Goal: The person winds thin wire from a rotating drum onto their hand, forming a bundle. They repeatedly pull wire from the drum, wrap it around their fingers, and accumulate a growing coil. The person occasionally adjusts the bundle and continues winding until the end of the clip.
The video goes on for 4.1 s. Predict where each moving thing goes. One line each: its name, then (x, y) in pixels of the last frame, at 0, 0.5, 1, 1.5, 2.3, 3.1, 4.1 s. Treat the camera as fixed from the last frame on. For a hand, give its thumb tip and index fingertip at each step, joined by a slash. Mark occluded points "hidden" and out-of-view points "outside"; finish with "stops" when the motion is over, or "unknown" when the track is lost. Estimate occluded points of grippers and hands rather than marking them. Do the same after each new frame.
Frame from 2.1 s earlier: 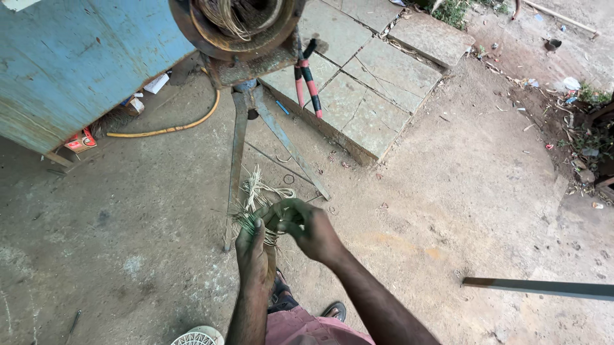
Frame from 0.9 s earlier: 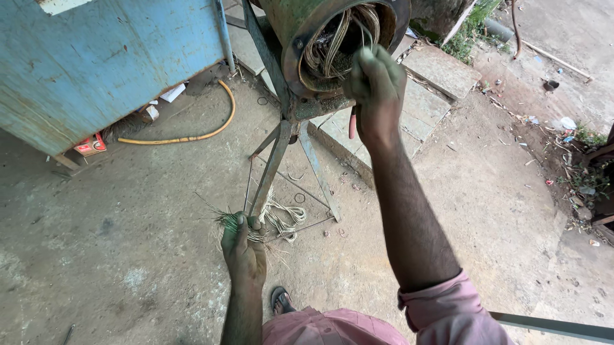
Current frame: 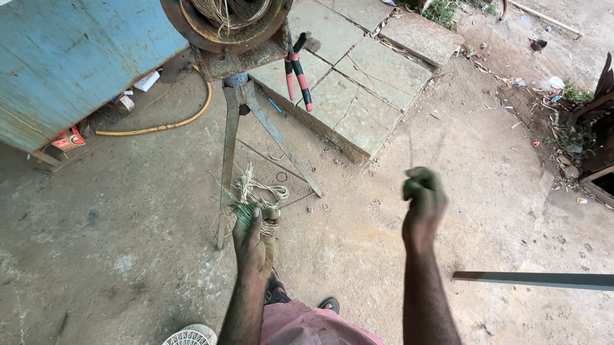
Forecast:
bundle of thin wire strands: (252, 216) (239, 209) (201, 193) (204, 192) (217, 221) (265, 227) (201, 191)
loose strands of winding wire: (422, 163) (241, 10) (279, 8) (282, 1) (349, 99) (313, 188) outside
left hand: (257, 211)/(260, 206) (241, 206)/(251, 194) (199, 186)/(204, 182) (202, 184)/(206, 182) (218, 215)/(220, 211) (267, 222)/(271, 212) (197, 183)/(200, 180)
right hand: (416, 183)/(408, 175) (256, 211)/(252, 202) (279, 36)/(283, 4) (267, 23)/(261, 32) (382, 151)/(368, 173) (326, 200)/(316, 188) outside

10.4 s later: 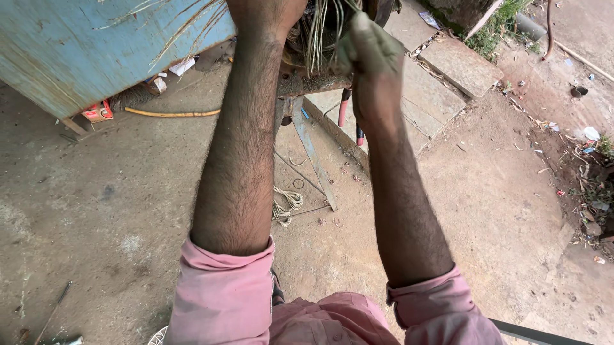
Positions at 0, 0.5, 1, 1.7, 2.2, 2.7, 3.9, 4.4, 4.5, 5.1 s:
bundle of thin wire strands: hidden hidden hidden (234, 205) (211, 196) (180, 213) (242, 219) (266, 211) (263, 207) (216, 184)
loose strands of winding wire: (343, 19) (414, 122) (517, 200) (260, 195) (302, 53) (308, 51) (504, 221) (329, 223) (322, 37) (322, 37)
right hand: (368, 25)/(357, 54) (439, 166)/(427, 190) (554, 237)/(524, 254) (266, 202)/(264, 193) (247, 161)/(248, 149) (346, 48)/(329, 45) (491, 228)/(470, 229) (321, 204)/(317, 190) (292, 205)/(288, 191) (298, 112)/(331, 80)

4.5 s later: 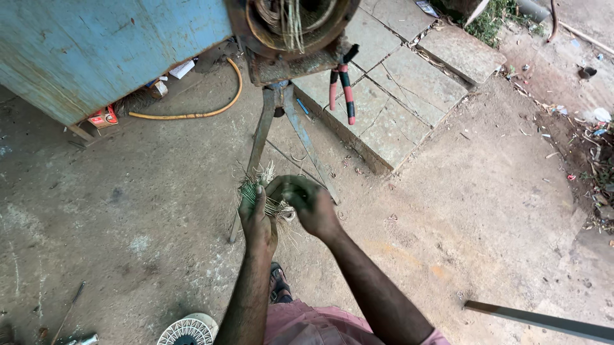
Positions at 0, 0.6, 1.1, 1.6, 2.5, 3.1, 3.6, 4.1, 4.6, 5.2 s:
bundle of thin wire strands: (260, 198) (213, 177) (218, 175) (210, 189) (209, 181) (183, 195) (133, 46) (194, 51) (216, 165) (153, 264)
loose strands of winding wire: (293, 27) (293, 27) (301, 4) (314, 17) (323, 9) (326, 13) outside (383, 63) (304, 27) hidden
left hand: (256, 188)/(265, 182) (207, 166)/(212, 165) (212, 162)/(216, 162) (207, 175)/(209, 174) (204, 171)/(205, 170) (175, 184)/(176, 184) (154, 30)/(148, 28) (213, 40)/(208, 41) (210, 156)/(212, 154) (152, 252)/(139, 249)
right hand: (288, 195)/(284, 182) (286, 100)/(316, 66) (283, 85)/(315, 46) (323, 56)/(313, 77) (341, 21)/(334, 44) (343, 42)/(336, 57) (342, 15)/(343, 15) (417, 102)/(412, 107) (464, 175)/(466, 157) (294, 204)/(287, 190)

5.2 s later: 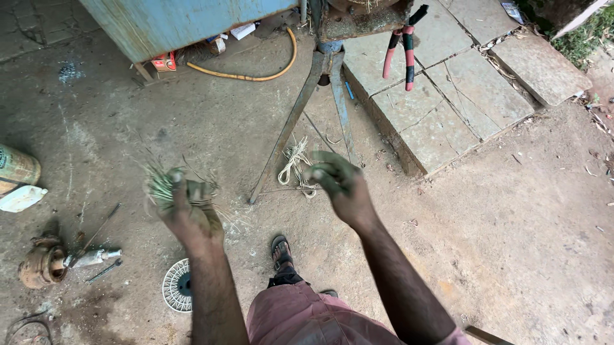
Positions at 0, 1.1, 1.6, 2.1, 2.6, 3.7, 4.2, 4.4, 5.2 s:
bundle of thin wire strands: (178, 190) (203, 49) (230, 50) (205, 101) (205, 83) (268, 105) (273, 132) (264, 128) (256, 129)
left hand: (179, 179)/(169, 173) (196, 29)/(199, 32) (221, 30)/(224, 35) (192, 82)/(199, 88) (200, 68)/(204, 71) (275, 97)/(277, 95) (272, 122)/(281, 122) (267, 121)/(274, 120) (257, 118)/(258, 116)
right hand: (316, 171)/(313, 157) (377, 38)/(388, 24) (362, 20)/(376, 2) (351, 2)/outside (393, 4)/outside (544, 180)/(549, 164) (296, 137)/(294, 125) (279, 140)/(278, 124) (333, 74)/(378, 35)

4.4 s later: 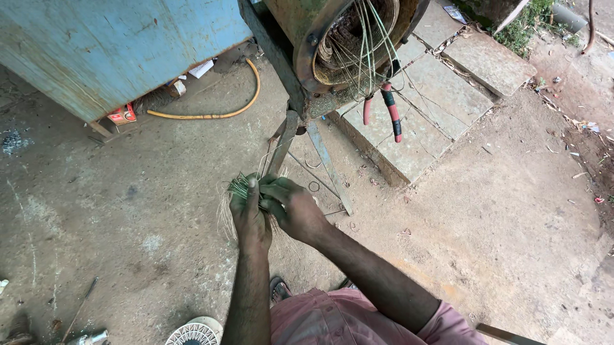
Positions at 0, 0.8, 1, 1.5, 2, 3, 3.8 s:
bundle of thin wire strands: (248, 190) (239, 192) (237, 193) (238, 195) (247, 195) (274, 206) (247, 219)
loose strands of winding wire: (372, 46) (372, 46) (372, 46) (379, 12) (510, 187) (360, 48) (340, 34)
left hand: (249, 183)/(256, 178) (239, 181)/(239, 178) (237, 182)/(238, 180) (237, 182)/(239, 181) (246, 181)/(251, 174) (281, 198)/(283, 187) (245, 211)/(248, 205)
right hand: (266, 202)/(262, 185) (315, 140)/(356, 102) (325, 102)/(364, 58) (358, 27)/(363, 1) (559, 180)/(533, 175) (292, 213)/(291, 199) (330, 69)/(337, 46)

